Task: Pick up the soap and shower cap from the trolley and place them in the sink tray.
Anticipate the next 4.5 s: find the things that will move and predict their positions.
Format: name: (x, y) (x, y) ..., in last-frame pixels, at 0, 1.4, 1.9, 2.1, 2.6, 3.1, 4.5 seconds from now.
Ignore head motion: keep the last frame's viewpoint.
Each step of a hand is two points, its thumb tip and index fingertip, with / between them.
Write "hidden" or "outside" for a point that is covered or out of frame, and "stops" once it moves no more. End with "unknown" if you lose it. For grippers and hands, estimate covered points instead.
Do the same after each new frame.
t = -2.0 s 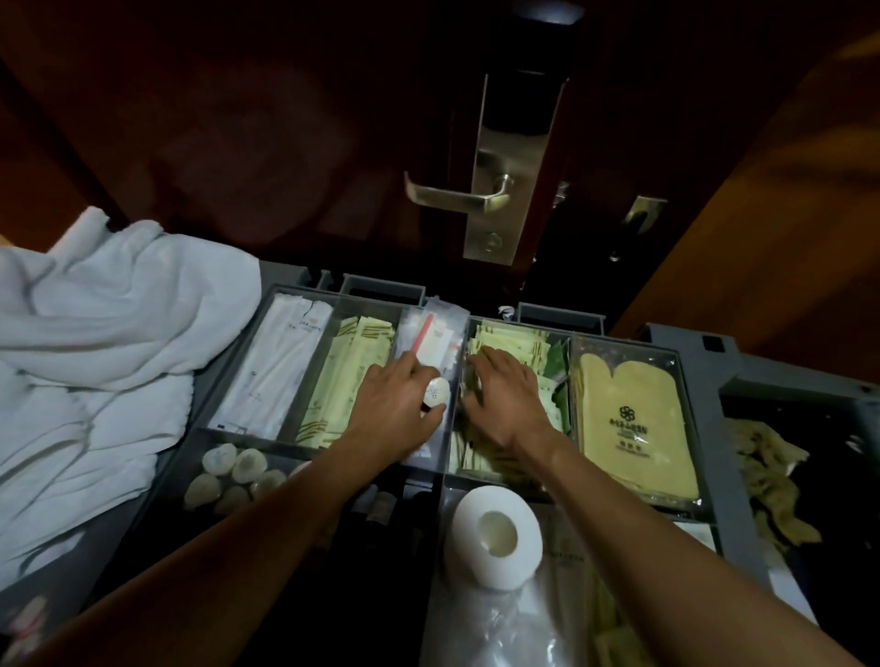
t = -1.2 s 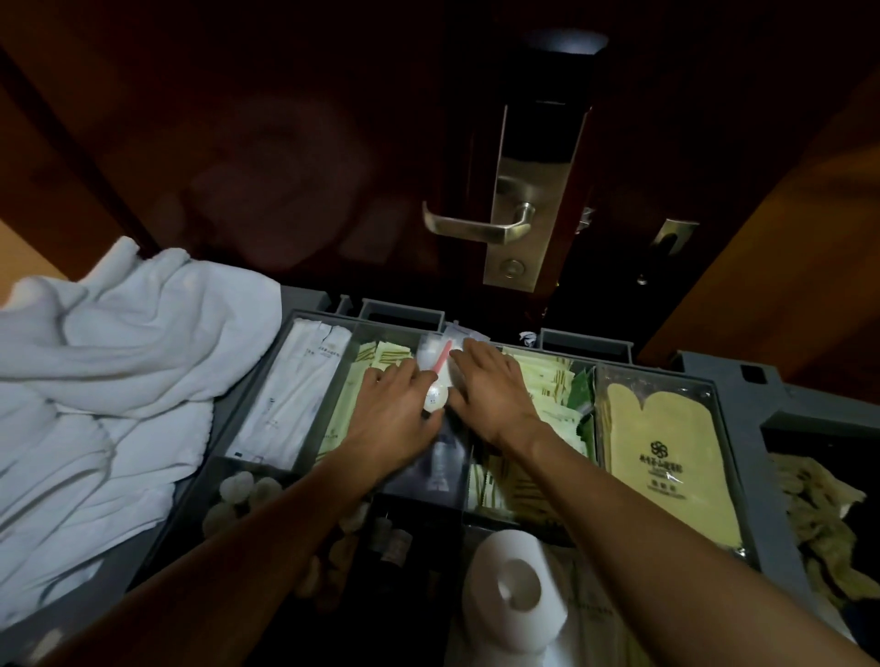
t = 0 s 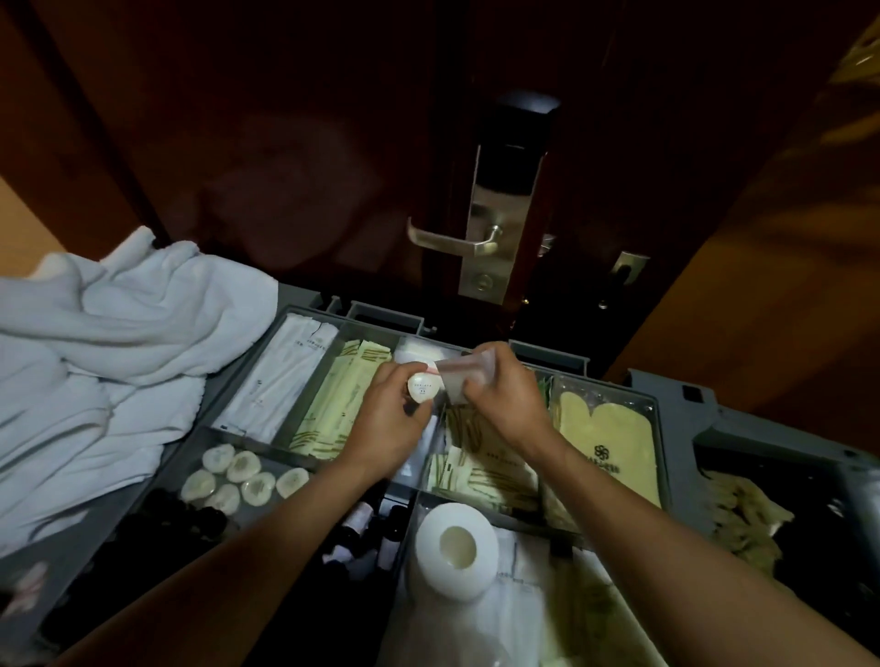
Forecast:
small round white soap: (424, 386) (797, 521) outside outside outside outside outside
shower cap packet with pink stripe: (462, 373) (841, 514) outside outside outside outside outside
left hand: (433, 401)/(432, 371) (815, 539)/(793, 492) outside outside outside outside outside
right hand: (475, 379)/(479, 357) (845, 530)/(827, 492) outside outside outside outside outside

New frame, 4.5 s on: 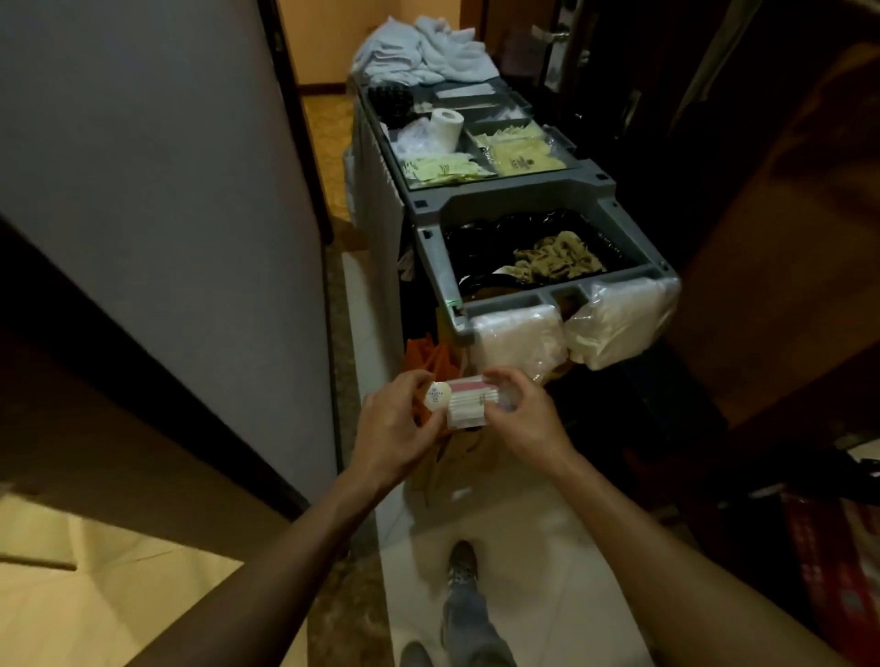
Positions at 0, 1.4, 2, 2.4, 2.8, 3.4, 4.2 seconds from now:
small round white soap: (437, 397) outside outside outside outside outside outside
shower cap packet with pink stripe: (473, 400) (234, 622) outside outside outside outside outside
left hand: (449, 410)/(435, 380) outside/(139, 664) outside outside outside outside outside
right hand: (485, 407)/(482, 371) (257, 612)/(231, 578) outside outside outside outside outside

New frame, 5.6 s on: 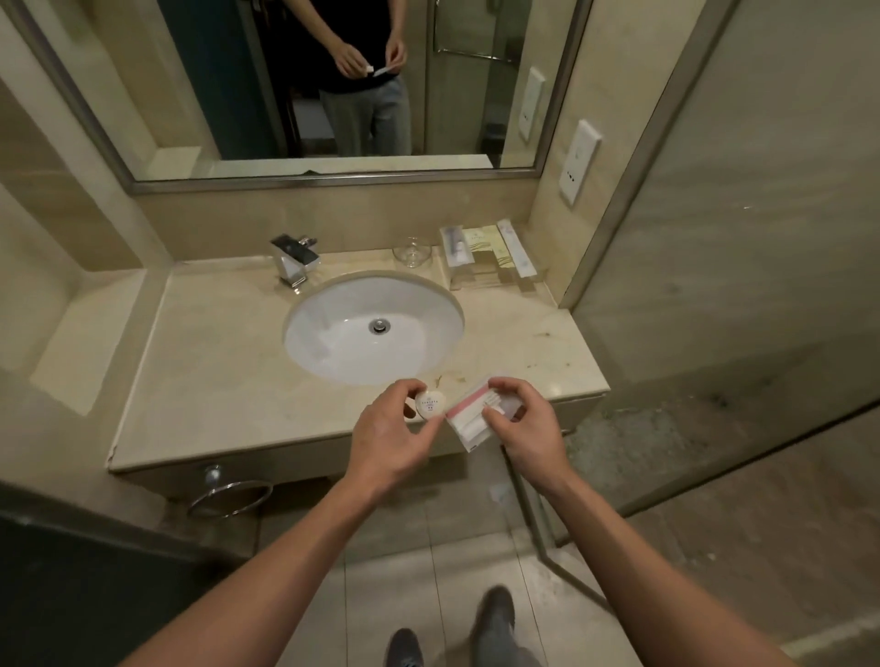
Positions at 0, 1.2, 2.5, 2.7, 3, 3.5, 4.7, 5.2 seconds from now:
small round white soap: (430, 403) (422, 252) (411, 249) stops
shower cap packet with pink stripe: (477, 415) (447, 251) (432, 242) (432, 241) (436, 240) (461, 241) (488, 260) (484, 258)
left hand: (441, 412)/(426, 387) (431, 250)/(420, 240) (415, 246)/(407, 240) (415, 247)/(405, 238) (413, 242)/(405, 231) (454, 229)/(454, 223) (472, 248)/(477, 242) (479, 256)/(483, 258)
right hand: (489, 411)/(489, 384) (453, 246)/(444, 230) (434, 238)/(428, 225) (434, 238)/(428, 224) (439, 236)/(433, 222) (464, 240)/(463, 223) (500, 241)/(496, 237) (493, 244)/(491, 242)

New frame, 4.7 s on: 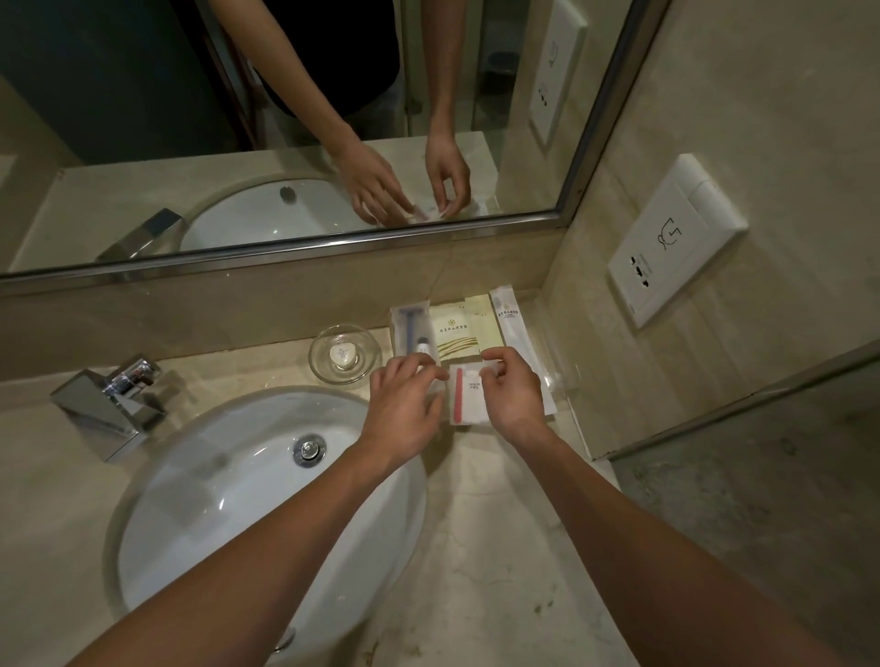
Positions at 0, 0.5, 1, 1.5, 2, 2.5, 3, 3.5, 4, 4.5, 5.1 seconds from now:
shower cap packet with pink stripe: (472, 393) (464, 390) (467, 387) stops
left hand: (438, 394)/(448, 376) (451, 409)/(459, 404) (454, 423)/(466, 401) (457, 428)/(469, 398) (459, 425)/(470, 391) (456, 423)/(468, 388) (441, 435)/(449, 386) (431, 503)/(433, 436) (442, 624)/(436, 527) outside/(365, 626) outside
right hand: (491, 370)/(485, 357) (481, 367)/(477, 360) (495, 372)/(483, 351) (481, 396)/(477, 378) (480, 397)/(473, 376) (476, 393)/(470, 371) (497, 408)/(484, 389) (514, 480)/(500, 431) (516, 588)/(527, 504) outside outside

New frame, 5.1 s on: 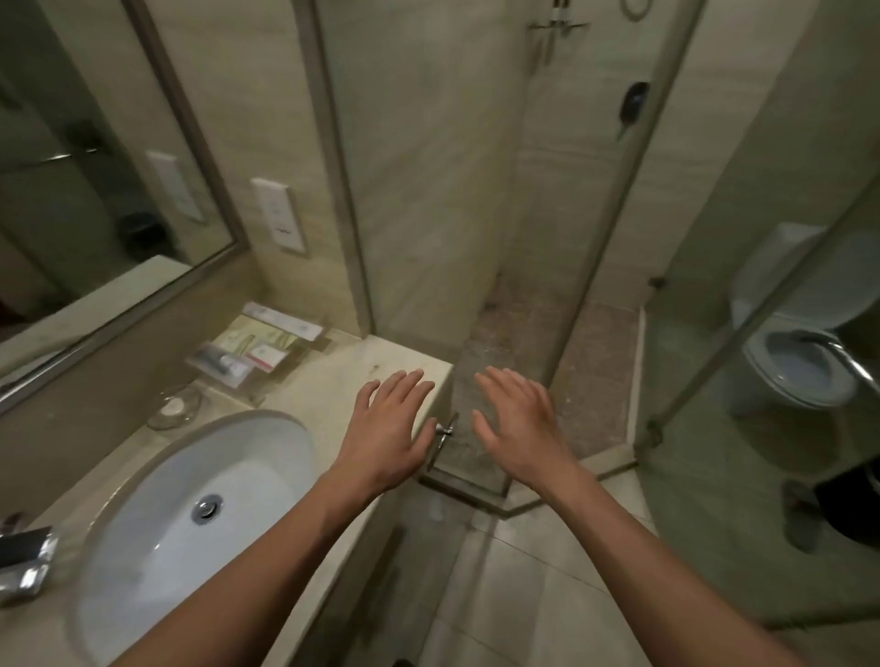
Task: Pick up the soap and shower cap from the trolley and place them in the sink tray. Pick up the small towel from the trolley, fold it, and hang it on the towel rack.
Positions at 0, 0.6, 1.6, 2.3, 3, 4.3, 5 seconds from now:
glass shower door with chrome handle: (777, 323) (777, 323) (777, 323) outside outside outside (842, 194)
left hand: (434, 419)/(431, 384) (747, 552)/(714, 486) outside outside outside outside (766, 239)/(748, 247)
right hand: (474, 409)/(478, 371) (789, 545)/(786, 492) outside outside outside outside (812, 268)/(809, 193)

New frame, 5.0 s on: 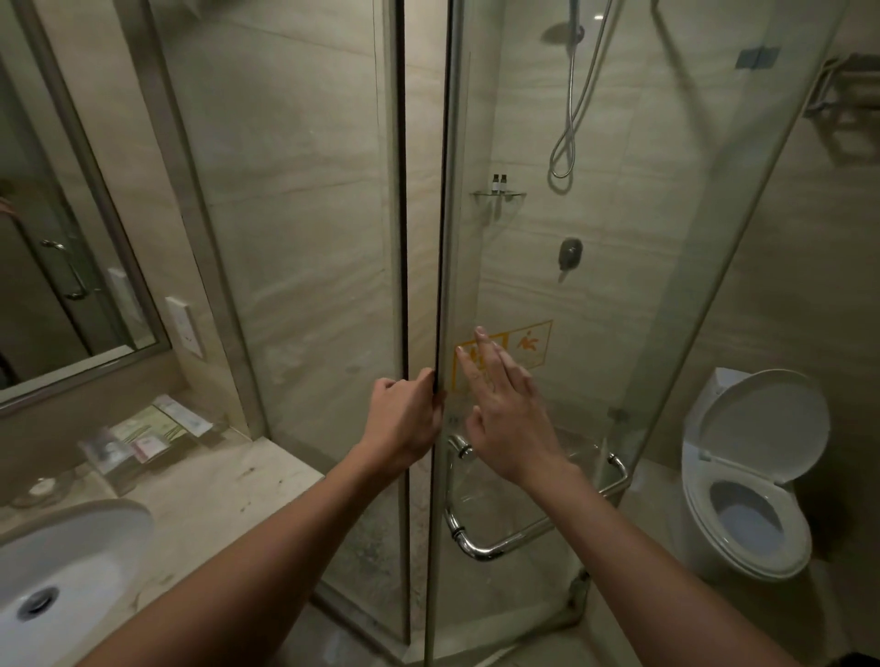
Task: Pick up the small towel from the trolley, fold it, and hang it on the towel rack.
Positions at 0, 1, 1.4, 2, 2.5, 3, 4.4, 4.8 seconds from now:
glass shower door with chrome handle: (577, 351) (554, 317) (553, 313) (534, 333) (534, 333) (534, 333) hidden hidden
left hand: (441, 385)/(436, 390) (413, 354)/(419, 293) (407, 355)/(415, 294) (443, 380)/(442, 327) (567, 486)/(578, 425) outside unknown
right hand: (479, 414)/(466, 352) (463, 367)/(443, 313) (459, 363)/(438, 305) (478, 393)/(468, 341) (606, 505)/(618, 448) outside unknown

